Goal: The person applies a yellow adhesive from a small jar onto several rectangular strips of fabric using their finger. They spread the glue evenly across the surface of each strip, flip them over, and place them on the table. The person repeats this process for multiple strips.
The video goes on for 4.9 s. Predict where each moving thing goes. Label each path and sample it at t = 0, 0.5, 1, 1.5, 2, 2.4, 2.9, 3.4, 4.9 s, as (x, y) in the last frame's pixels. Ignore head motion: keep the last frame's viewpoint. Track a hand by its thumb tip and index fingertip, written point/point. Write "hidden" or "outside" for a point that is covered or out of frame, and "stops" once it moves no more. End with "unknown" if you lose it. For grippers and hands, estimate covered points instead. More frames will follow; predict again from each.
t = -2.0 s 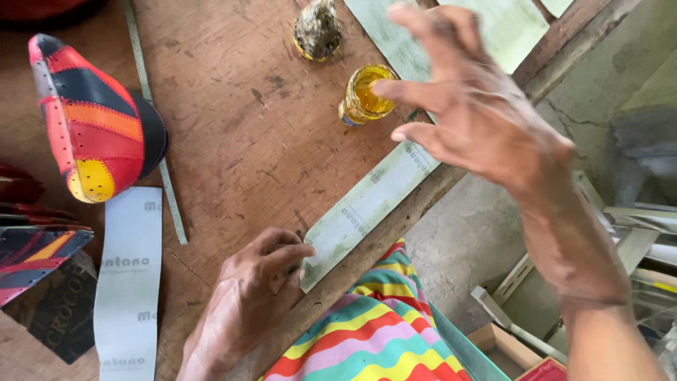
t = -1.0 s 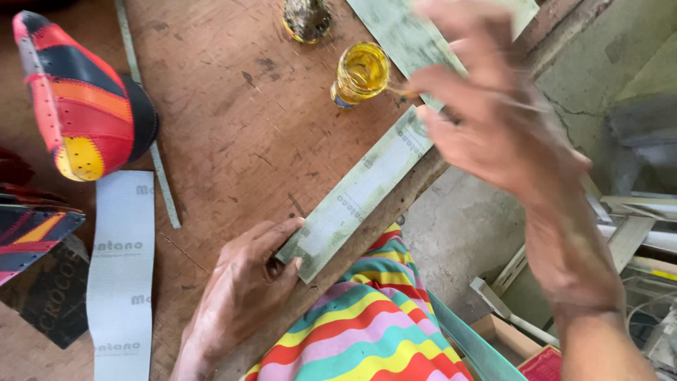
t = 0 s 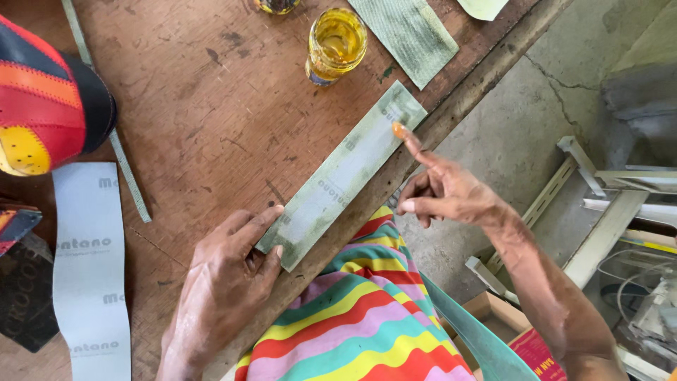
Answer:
left hand: (279, 250)/(279, 209) (270, 253)/(271, 212) (238, 245)/(244, 207) (288, 210)/(309, 184) (315, 175)/(341, 152) (315, 179)/(340, 153) (317, 177)/(338, 151) (315, 176)/(337, 150) (310, 182)/(339, 152)
right hand: (407, 207)/(405, 125) (372, 240)/(355, 166) (338, 284)/(296, 230) (383, 223)/(372, 197) (414, 194)/(391, 136) (429, 157)/(402, 123) (398, 212)/(377, 153) (432, 135)/(418, 97) (445, 133)/(472, 62)

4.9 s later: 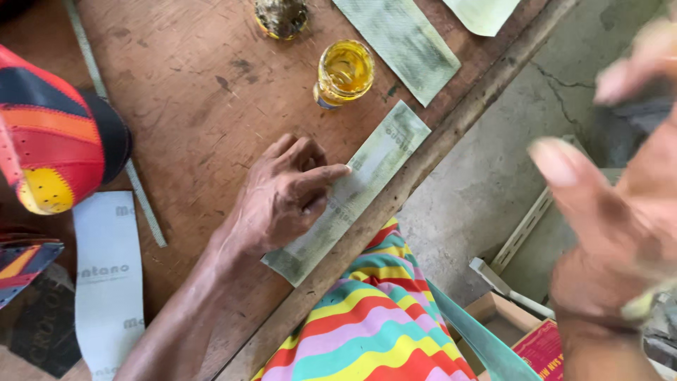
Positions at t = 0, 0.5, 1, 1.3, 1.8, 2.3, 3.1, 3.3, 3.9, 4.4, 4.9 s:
left hand: (320, 201)/(348, 172) (323, 196)/(344, 166) (298, 181)/(317, 151) (287, 162)/(304, 140) (201, 252)/(214, 233) (240, 268)/(240, 251) (290, 259)/(279, 226) (307, 261)/(291, 218) (311, 257)/(297, 218) (300, 258)/(299, 223) (296, 258)/(299, 224)
right hand: (454, 159)/(480, 96) (421, 220)/(405, 138) (368, 271)/(346, 195) (342, 297)/(311, 229) (346, 284)/(285, 240) (344, 304)/(307, 237) (388, 249)/(357, 186) (367, 274)/(342, 208) (366, 123)/(348, 74) (403, 128)/(389, 72) (415, 203)/(400, 123)

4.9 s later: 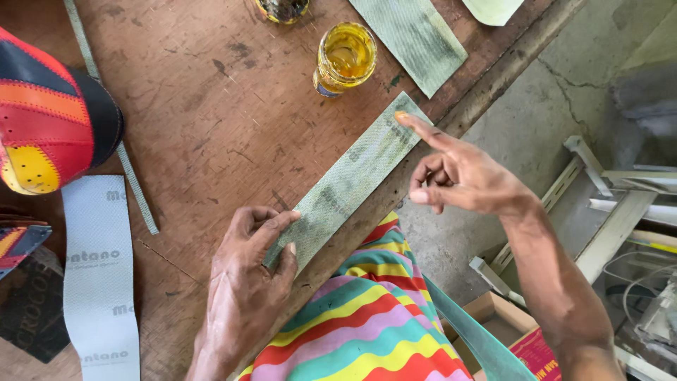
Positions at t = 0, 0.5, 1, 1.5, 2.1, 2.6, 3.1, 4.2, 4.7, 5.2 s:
green glue-stained fabric strip: (346, 182) (347, 182) (348, 181) (348, 183) (346, 182) (378, 198) (488, 179) outside outside outside
left hand: (291, 250)/(295, 214) (291, 249)/(295, 215) (289, 249)/(294, 214) (288, 249)/(292, 214) (286, 251)/(294, 217) (334, 270)/(347, 237) (555, 133)/outside outside outside outside
right hand: (416, 197)/(402, 114) (380, 236)/(356, 163) (405, 219)/(381, 156) (408, 218)/(369, 152) (429, 182)/(391, 132) (420, 161)/(467, 68) (460, 161)/(495, 26) unknown

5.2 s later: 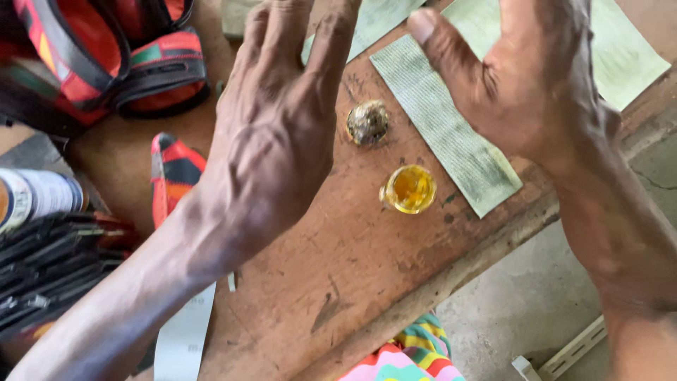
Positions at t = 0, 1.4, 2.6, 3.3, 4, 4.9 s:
pale blue printed fabric strip: (184, 333) (224, 342) (407, 269) (402, 279) (403, 280) (410, 275)
left hand: (298, 101)/outside outside/(199, 372) (354, 320)/(359, 294) (349, 331)/(355, 302) (347, 331)/(353, 297) (377, 319)/(388, 305)
right hand: (446, 61)/(464, 15) (252, 378)/(248, 261) (479, 234)/(512, 201) (465, 242)/(509, 206) (489, 230)/(506, 201) (437, 249)/(424, 205)

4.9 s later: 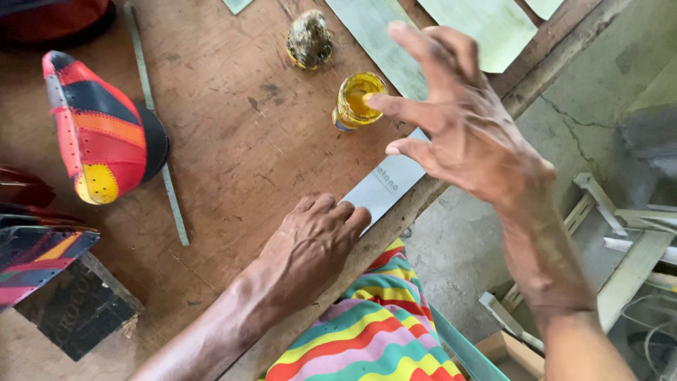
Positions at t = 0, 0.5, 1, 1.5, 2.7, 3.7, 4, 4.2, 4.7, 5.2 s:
pale blue printed fabric strip: (372, 196) (376, 196) (370, 203) (368, 207) (369, 207) (362, 204) (361, 206) (361, 205) (366, 205) (372, 213)
left hand: (346, 243)/(354, 228) (347, 228)/(366, 196) (344, 225)/(370, 197) (353, 204)/(389, 178) (319, 233)/(349, 210) (312, 251)/(338, 216) (310, 249)/(337, 216) (299, 245)/(335, 215) (313, 225)/(339, 215) (395, 161)/(412, 132)
right hand: (395, 157)/(375, 107) (378, 138)/(375, 114) (403, 148)/(400, 116) (454, 217)/(451, 146) (385, 291)/(375, 215) (355, 309)/(320, 263) (362, 304)/(331, 262) (351, 307)/(316, 263) (433, 230)/(411, 187) (456, 213)/(423, 171)

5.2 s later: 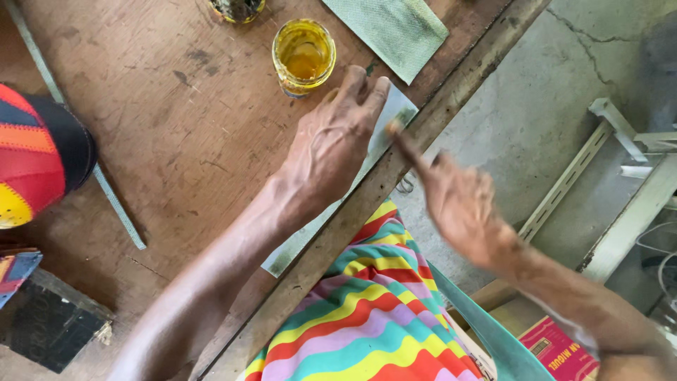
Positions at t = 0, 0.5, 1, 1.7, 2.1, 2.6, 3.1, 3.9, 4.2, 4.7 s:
pale blue printed fabric strip: (344, 185) (333, 192) (459, 155) (258, 124) (241, 114) (239, 110) (238, 110) (236, 111) stops
left hand: (362, 121)/(379, 84) (363, 121)/(390, 96) (407, 194)/(436, 168) (243, 123)/(201, 75) (245, 126)/(174, 67) (248, 124)/(170, 68) (246, 125)/(170, 71) (243, 122)/(166, 71) (227, 104)/(158, 75) (154, 72)/(132, 38)
right hand: (443, 170)/(402, 128) (375, 256)/(339, 201) (479, 197)/(500, 149) (363, 121)/(347, 52) (340, 97)/(334, 68) (368, 136)/(369, 80) (376, 261)/(361, 179) (388, 225)/(351, 183) (392, 226)/(349, 179) (381, 239)/(329, 194)

